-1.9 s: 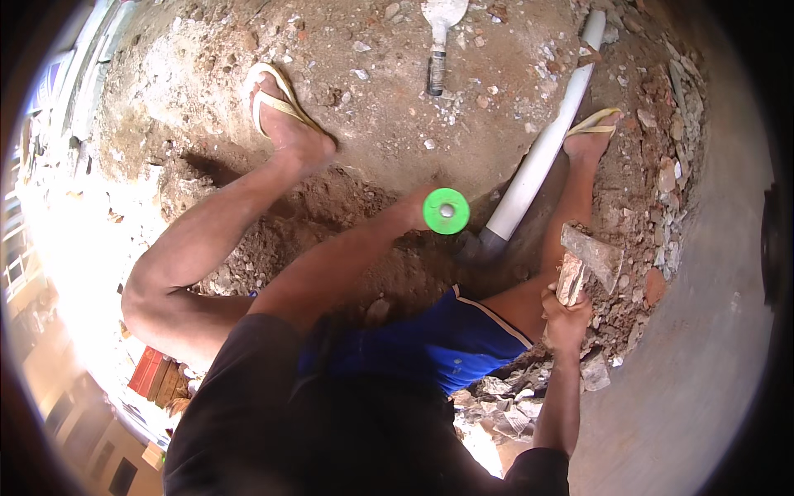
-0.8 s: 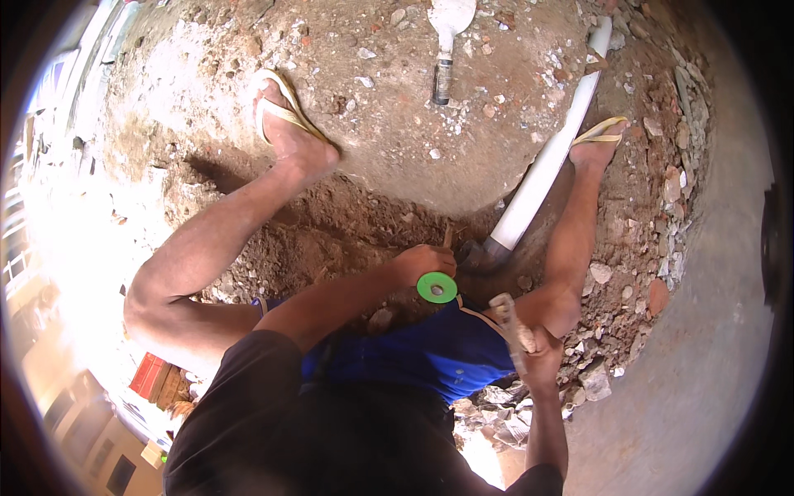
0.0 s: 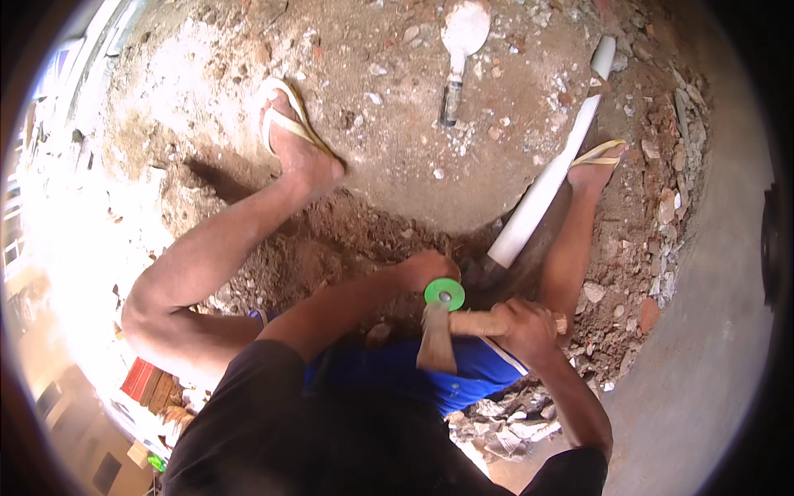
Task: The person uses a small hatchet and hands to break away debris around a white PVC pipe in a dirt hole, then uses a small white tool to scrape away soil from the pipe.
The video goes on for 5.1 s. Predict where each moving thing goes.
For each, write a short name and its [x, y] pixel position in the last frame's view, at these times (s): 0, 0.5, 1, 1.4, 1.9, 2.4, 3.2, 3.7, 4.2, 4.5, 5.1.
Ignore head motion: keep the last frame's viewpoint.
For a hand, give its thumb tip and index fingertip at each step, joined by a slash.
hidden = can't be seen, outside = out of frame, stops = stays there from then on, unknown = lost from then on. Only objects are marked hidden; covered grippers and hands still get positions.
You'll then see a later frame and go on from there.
wooden-handled hatchet: [469, 324] [483, 300] [481, 328] [550, 327] [533, 348] [544, 350] [552, 361] [463, 391] [466, 297] [471, 281] [573, 349]
chisel with green hand guard: [444, 290] [448, 278] [453, 282] [494, 249] [382, 280] [450, 292] [448, 294] [427, 280] [430, 275] [440, 261] [450, 256]
left hand: [445, 284]/[453, 276] [451, 284]/[454, 276] [461, 291]/[468, 276] [491, 260]/[487, 251] [392, 291]/[402, 275] [450, 301]/[461, 292] [453, 304]/[469, 294] [434, 290]/[445, 274] [439, 279]/[449, 265] [448, 270]/[453, 255] [453, 257]/[454, 246]
right hand: [494, 328]/[499, 317] [491, 324]/[500, 313] [497, 333]/[507, 323] [526, 339]/[531, 337] [508, 355]/[514, 356] [511, 361]/[519, 359] [515, 363]/[520, 362] [476, 361]/[469, 346] [486, 313]/[485, 301] [485, 302]/[488, 293] [547, 314]/[543, 311]

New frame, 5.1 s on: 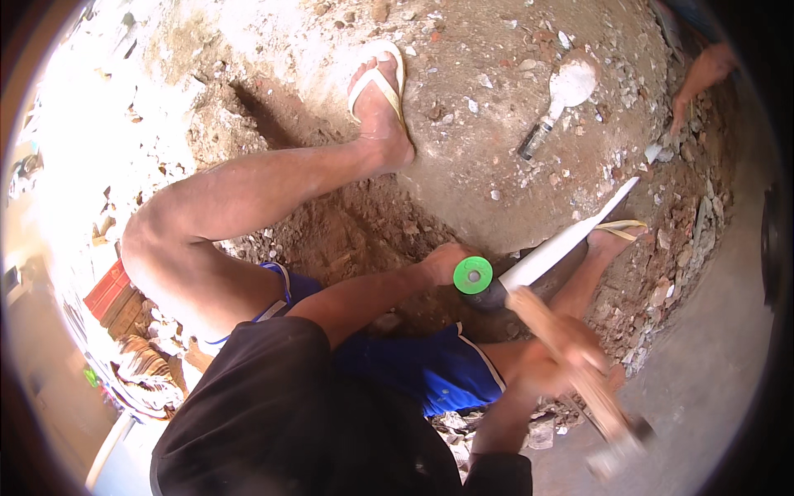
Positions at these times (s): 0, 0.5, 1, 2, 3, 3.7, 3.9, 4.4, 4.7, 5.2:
wooden-handled hatchet: [589, 384] [607, 427] [572, 329] [538, 291] [514, 330] [501, 335] [500, 331] [573, 374] [533, 348] [560, 351]
chisel with green hand guard: [471, 274] [484, 270] [479, 258] [480, 252] [485, 283] [466, 231] [484, 252] [487, 308] [486, 306] [487, 316]
left hand: [475, 276]/[478, 267] [481, 273]/[479, 265] [480, 262]/[477, 255] [488, 259]/[490, 241] [497, 300]/[504, 283] [472, 248]/[480, 244] [499, 267]/[502, 259] [494, 310]/[495, 297] [494, 311]/[495, 302] [495, 321]/[500, 303]
right hand: [579, 353]/[573, 350] [611, 417]/[630, 398] [542, 324]/[561, 304] [505, 300]/[512, 296] [495, 337]/[495, 332] [480, 345]/[484, 339] [479, 343]/[483, 336] [536, 374]/[545, 368] [527, 360]/[535, 354] [533, 362]/[541, 359]

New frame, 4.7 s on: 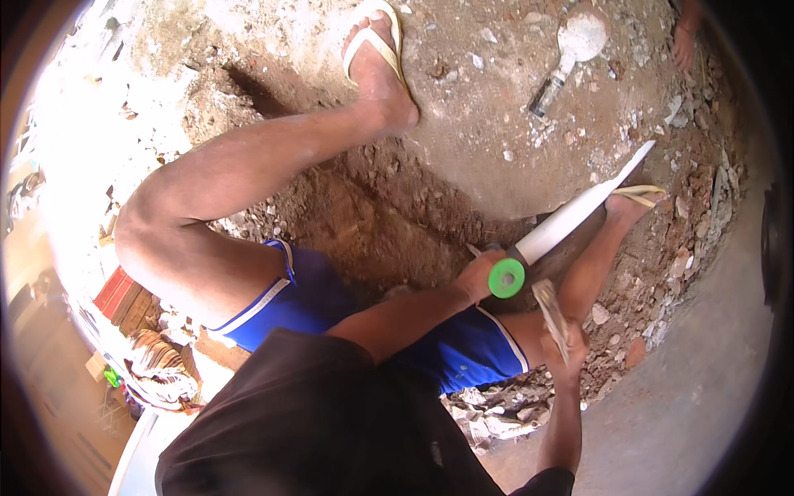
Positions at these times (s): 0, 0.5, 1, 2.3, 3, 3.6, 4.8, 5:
wooden-handled hatchet: [553, 320] [582, 323] [554, 250] [561, 261] stops
chisel with green hand guard: [502, 275] [503, 286] [492, 308] [480, 294] [495, 269] [484, 258] [446, 261] [486, 275]
left hand: [511, 280]/[512, 271] [512, 291]/[517, 272] [493, 315]/[505, 304] [485, 271]/[488, 284] [488, 256]/[495, 266] [480, 253]/[484, 264] [438, 244]/[446, 253] [477, 257]/[484, 267]
right hand: [547, 333]/[555, 326] [553, 335]/[561, 331] [550, 266]/[562, 253] [478, 294]/[487, 290] [498, 272]/[499, 275] [486, 256]/[492, 266] [462, 272]/[466, 286] [494, 285]/[495, 300]

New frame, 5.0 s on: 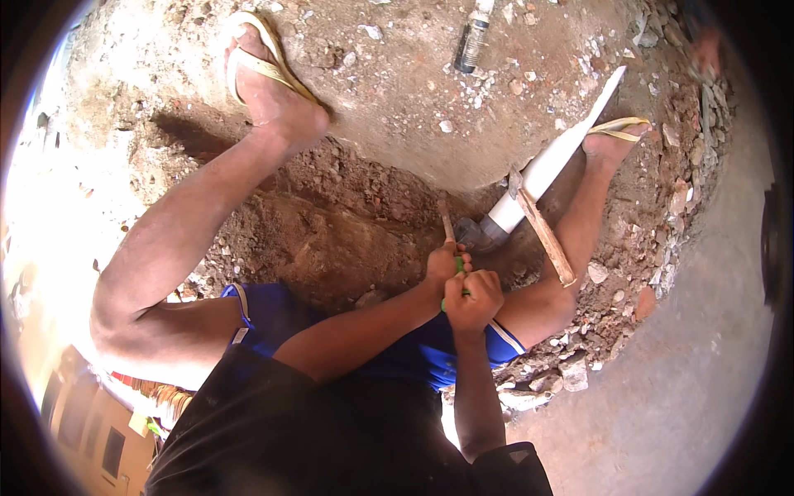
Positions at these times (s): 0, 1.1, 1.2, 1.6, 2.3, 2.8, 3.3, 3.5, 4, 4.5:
chisel with green hand guard: [458, 260] [420, 249] [420, 251] [467, 269] [444, 263] [452, 266] [466, 286] [453, 263] [493, 276] [457, 275]
left hand: [447, 239]/[457, 248] [417, 225]/[427, 236] [414, 231]/[426, 240] [465, 249]/[470, 261] [438, 235]/[452, 241] [446, 240]/[459, 250] [452, 258]/[468, 269] [444, 241]/[457, 250] [478, 255]/[495, 268] [455, 275]/[462, 250]
right hand: [463, 274]/[468, 291] [436, 265]/[441, 278] [431, 261]/[437, 275] [480, 267]/[480, 285] [459, 252]/[464, 270] [471, 261]/[475, 281] [489, 300]/[489, 325] [479, 258]/[482, 276] [508, 258]/[504, 274] [478, 252]/[474, 269]

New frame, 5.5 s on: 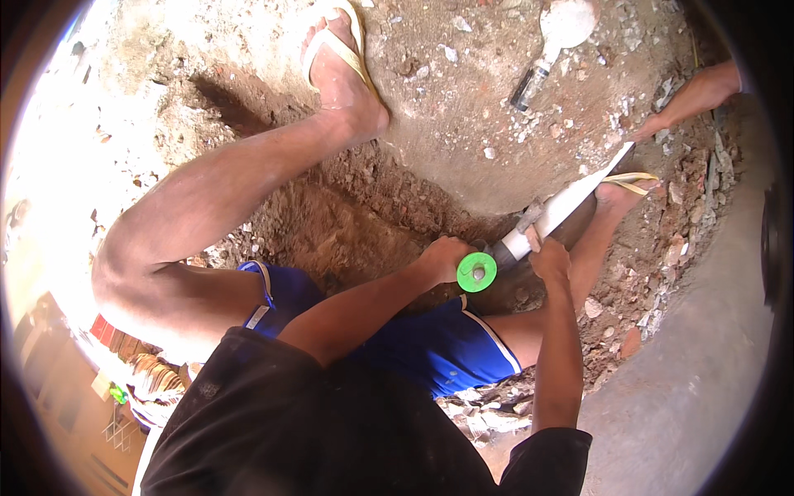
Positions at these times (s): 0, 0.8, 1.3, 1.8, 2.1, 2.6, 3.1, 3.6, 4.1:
wooden-handled hatchet: [533, 238] [648, 297] [512, 233] [502, 291] [524, 299] [538, 310] [528, 306] stops
chisel with green hand guard: [473, 269] [471, 222] [461, 225] [466, 282] [460, 299] [477, 289] [465, 295] [467, 285] [466, 286]
left hand: [469, 273]/[469, 262] [458, 243]/[469, 221] [467, 243]/[467, 228] [475, 296]/[480, 286] [463, 308]/[467, 301] [476, 298]/[484, 289] [466, 302]/[475, 293] [466, 293]/[477, 285] [466, 292]/[476, 284]
right hand: [531, 253]/[544, 243] [606, 286]/[633, 273] [484, 235]/[504, 231] [475, 290]/[491, 287] [497, 296]/[513, 289] [513, 306]/[528, 302] [501, 305]/[516, 299] stops

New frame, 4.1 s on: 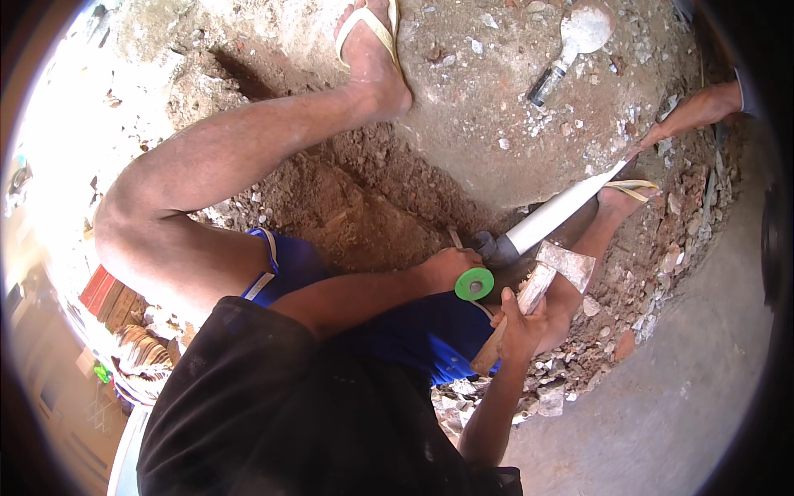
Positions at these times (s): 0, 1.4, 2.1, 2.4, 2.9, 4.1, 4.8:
wooden-handled hatchet: [533, 291] [614, 325] [559, 287] [516, 238] [530, 299] [634, 392] [579, 313]
chisel with green hand guard: [471, 277] [480, 233] [480, 222] [479, 220] [488, 272] [489, 234] [483, 216]
left hand: [471, 282]/[482, 275] [475, 241]/[471, 233] [479, 232]/[478, 222] [487, 235]/[482, 225] [493, 281]/[489, 277] [474, 248]/[491, 232] [472, 234]/[484, 219]
right hand: [507, 290]/[519, 287] [586, 313]/[606, 304] [530, 263]/[550, 256] [497, 252]/[507, 247] [509, 296]/[515, 294] [630, 376]/[644, 371] [546, 297]/[567, 297]

